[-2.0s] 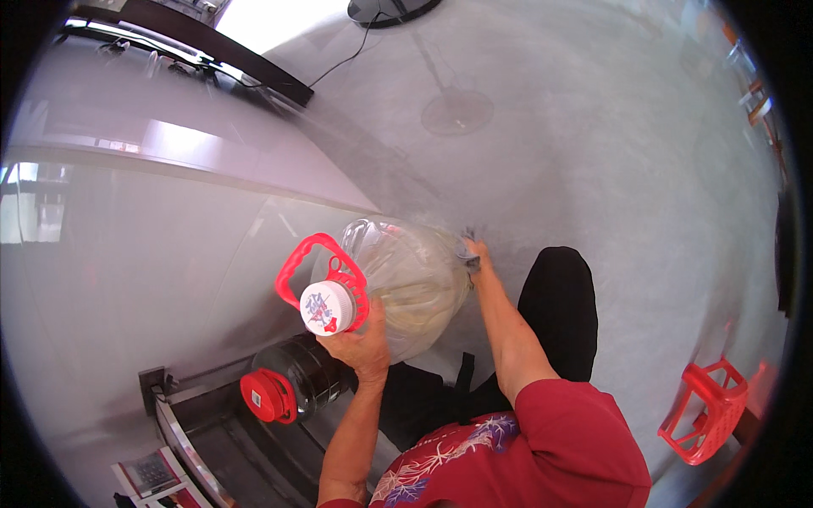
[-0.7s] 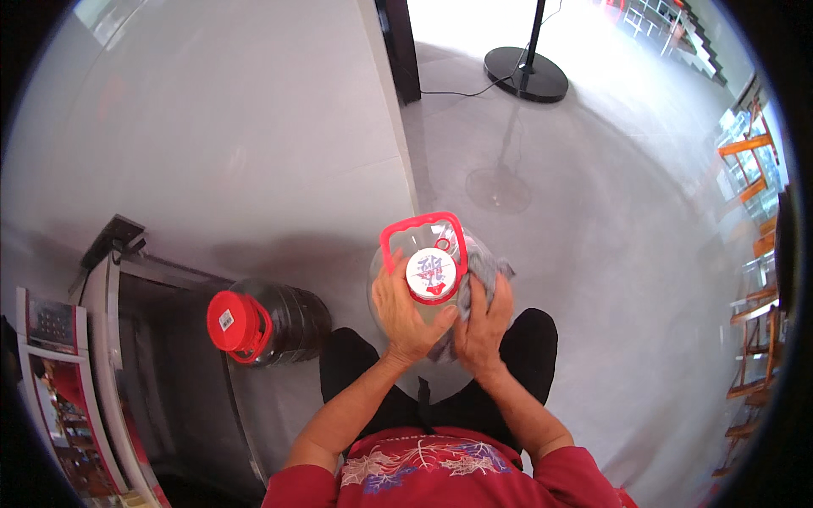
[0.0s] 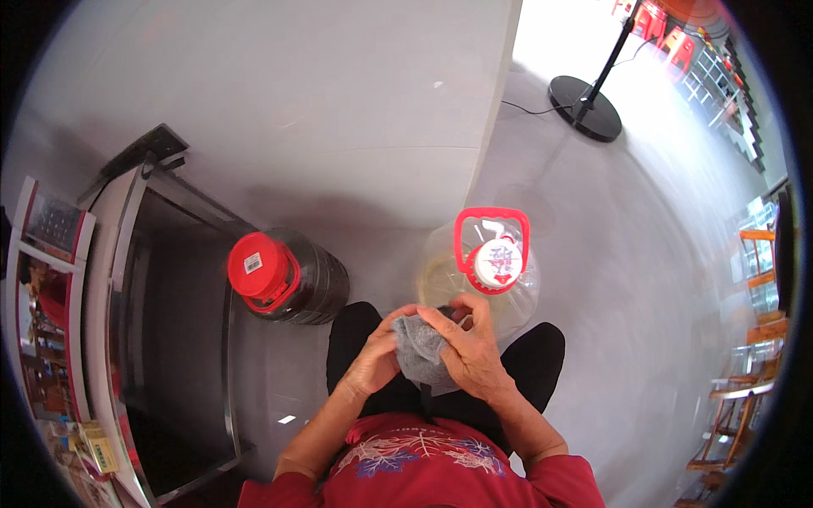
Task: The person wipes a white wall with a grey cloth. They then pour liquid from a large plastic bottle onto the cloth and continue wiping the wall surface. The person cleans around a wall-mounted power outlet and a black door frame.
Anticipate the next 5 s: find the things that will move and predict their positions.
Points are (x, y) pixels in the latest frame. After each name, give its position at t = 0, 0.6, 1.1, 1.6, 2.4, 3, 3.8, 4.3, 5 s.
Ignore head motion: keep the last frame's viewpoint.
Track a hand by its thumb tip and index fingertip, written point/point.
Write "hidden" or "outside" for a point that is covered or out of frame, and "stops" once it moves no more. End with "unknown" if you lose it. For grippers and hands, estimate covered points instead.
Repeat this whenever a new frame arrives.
large clear plastic bottle with red handle: (483, 269) (483, 269) (468, 277) stops
grey cloth: (423, 348) (428, 283) (450, 261) (464, 238) (434, 271) (414, 299) (417, 315) (408, 284) (432, 331)
left hand: (397, 333)/(413, 308) (462, 315)/(437, 272) (488, 249)/(493, 222) (463, 234)/(460, 236) (455, 245)/(464, 219) (418, 277)/(440, 270) (411, 282)/(434, 271) (418, 254)/(438, 248) (435, 292)/(449, 280)
right hand: (445, 344)/(426, 310) (490, 306)/(500, 277) (506, 258)/(497, 240) (509, 260)/(499, 235) (521, 266)/(512, 240) (521, 266)/(512, 240) (523, 264)/(513, 239) (520, 266)/(510, 239) (527, 259)/(512, 237)

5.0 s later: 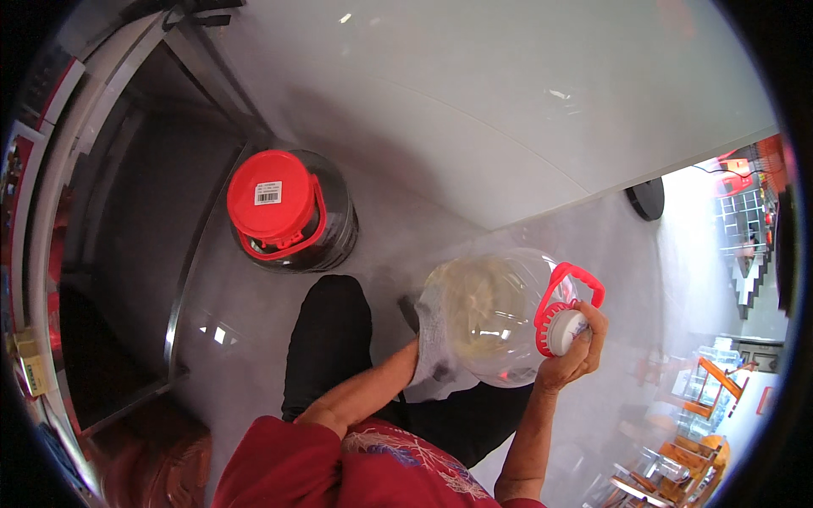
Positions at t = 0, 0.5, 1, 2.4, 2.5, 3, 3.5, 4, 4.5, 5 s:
large clear plastic bottle with red handle: (508, 317) (508, 317) (495, 342) (483, 349) (484, 352) (486, 364) (482, 366) (491, 362) (487, 378) (478, 360)
grey cloth: (432, 333) (496, 246) (416, 310) (428, 292) (422, 297) (441, 327) (462, 313) (469, 317) (472, 322) (480, 307)
left hand: (453, 297)/(468, 287) (512, 235)/(521, 228) (463, 275)/(470, 264) (463, 284)/(476, 280) (457, 287)/(469, 282) (470, 350)/(477, 319) (520, 350)/(545, 328) (505, 328)/(517, 297) (498, 375)/(515, 335) (522, 334)/(543, 305)
right hand: (586, 335)/(582, 305) (577, 327)/(599, 306) (527, 355)/(579, 349) (511, 410)/(566, 377) (513, 410)/(566, 375) (515, 403)/(566, 371) (515, 407)/(566, 376) (553, 415)/(564, 362) (517, 388)/(552, 342) (533, 399)/(567, 361)

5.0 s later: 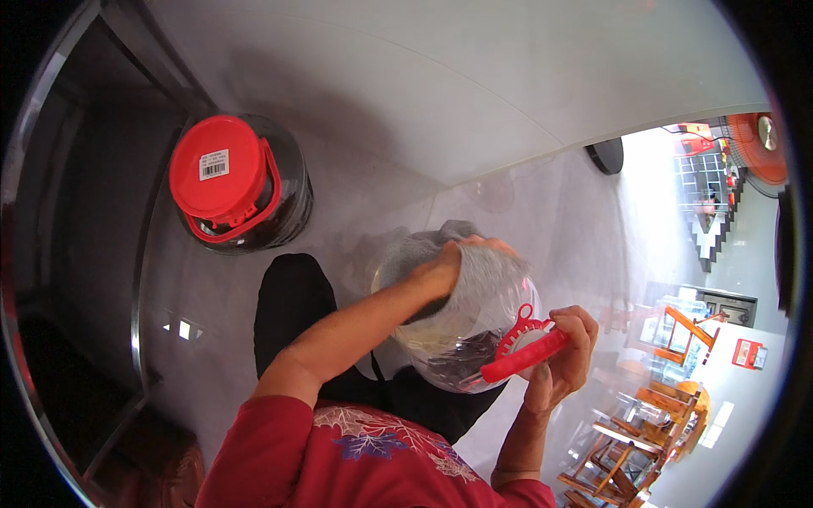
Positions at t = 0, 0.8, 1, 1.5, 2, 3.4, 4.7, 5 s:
large clear plastic bottle with red handle: (467, 324) (475, 330) (462, 321) (464, 322) (452, 311) (482, 323) (469, 324) (465, 324)
grey cloth: (455, 267) (444, 281) (422, 272) (385, 298) (412, 245) (492, 259) (460, 280) (452, 286)
left hand: (503, 292)/(521, 261) (482, 326)/(497, 289) (449, 259)/(456, 237) (410, 283)/(413, 267) (459, 276)/(473, 250) (500, 309)/(524, 287) (484, 295)/(498, 258) (473, 299)/(486, 257)
right hand: (533, 360)/(560, 317) (530, 356)/(560, 313) (530, 353)/(560, 310) (531, 354)/(560, 311) (536, 350)/(561, 309) (524, 352)/(553, 312) (524, 343)/(550, 300) (508, 339)/(545, 294)

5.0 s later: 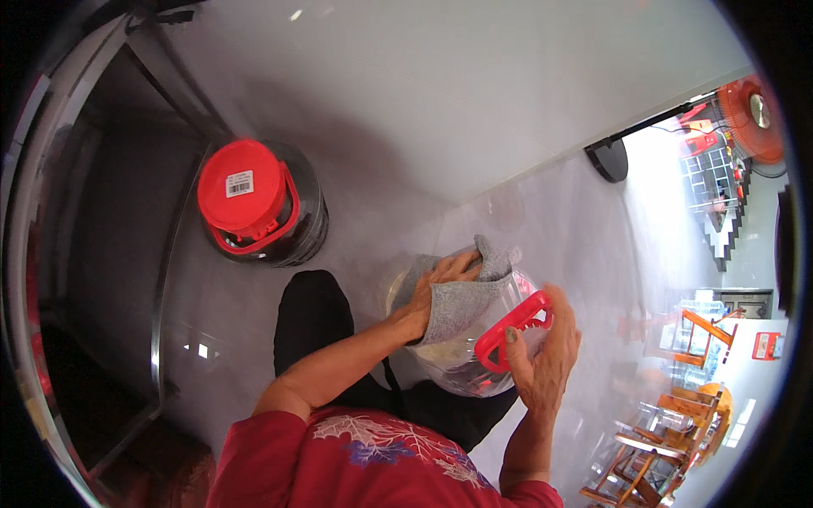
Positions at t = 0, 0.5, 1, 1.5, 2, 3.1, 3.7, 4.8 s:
large clear plastic bottle with red handle: (473, 328) (479, 324) (466, 312) (458, 303) (452, 291) (445, 288) (480, 299) (473, 305)
grey cloth: (460, 295) (428, 295) (414, 286) (464, 253) (404, 246) (409, 243) (414, 242) (516, 270)
left hand: (480, 306)/(491, 265) (446, 310)/(446, 284) (464, 313)/(464, 275) (487, 272)/(504, 259) (438, 242)/(451, 234) (434, 249)/(440, 239) (438, 261)/(442, 236) (440, 341)/(459, 267)
right hand: (513, 338)/(545, 292) (538, 314)/(548, 301) (502, 318)/(509, 304) (480, 323)/(496, 321) (488, 307)/(502, 310) (495, 309)/(505, 313) (481, 308)/(483, 299) (496, 316)/(511, 284)

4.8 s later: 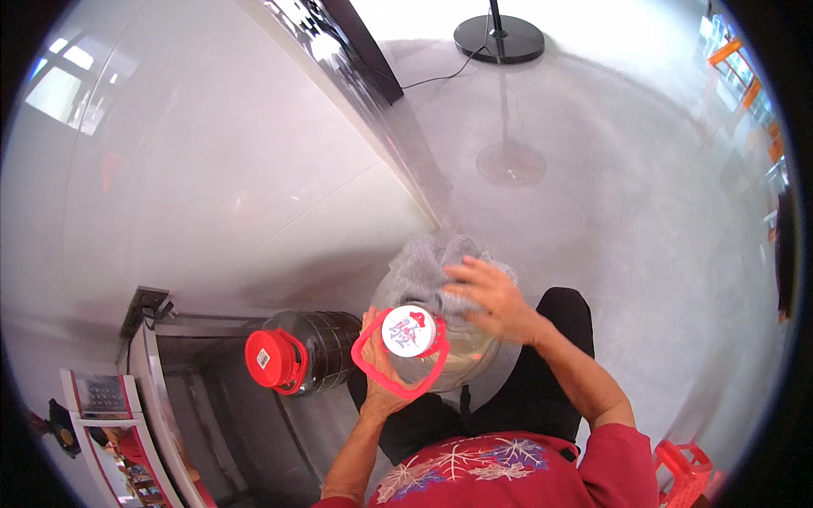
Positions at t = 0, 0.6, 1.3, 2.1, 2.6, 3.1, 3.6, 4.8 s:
grey cloth: (442, 269) (407, 249) (399, 271) (477, 279) (495, 286) (487, 281) (503, 335) (406, 280)
left hand: (432, 367)/(379, 317) (414, 355)/(379, 326) (409, 354)/(374, 329) (399, 361)/(369, 340) (416, 341)/(380, 311) (416, 341)/(383, 313) (422, 345)/(379, 314) (457, 338)/(379, 306)
right hand: (462, 315)/(445, 285) (427, 255)/(424, 262) (411, 301)/(400, 279) (472, 271)/(473, 285) (496, 301)/(488, 301) (495, 291)/(484, 292) (499, 328)/(473, 333) (424, 291)/(421, 272)

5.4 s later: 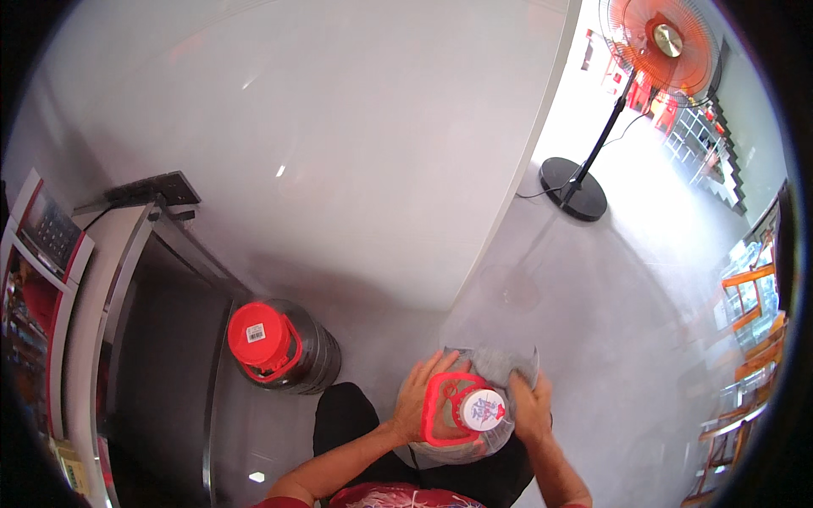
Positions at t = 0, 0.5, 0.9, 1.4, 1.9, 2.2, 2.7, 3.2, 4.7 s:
large clear plastic bottle with red handle: (470, 409) (469, 404) (463, 406) (456, 404) (455, 408) (458, 404) (461, 402) (448, 404) (455, 403)
grey cloth: (502, 367) (514, 54) (453, 187) (406, 130) (344, 185) (382, 216) outside (298, 58) (471, 271)
left hand: (471, 431)/(467, 364) (471, 428)/(467, 371) (471, 432)/(468, 376) (472, 424)/(466, 374) (477, 429)/(464, 382) (479, 426)/(472, 373) (471, 421)/(466, 371) (478, 424)/(469, 375) (477, 430)/(473, 373)
right hand: (520, 370)/(513, 359) (492, 89)/(459, 55) (446, 208)/(408, 198) (416, 159)/(377, 153) (359, 211)/(326, 204) (384, 240)/(356, 232) (491, 6)/outside (296, 93)/(272, 73) (465, 289)/(462, 286)

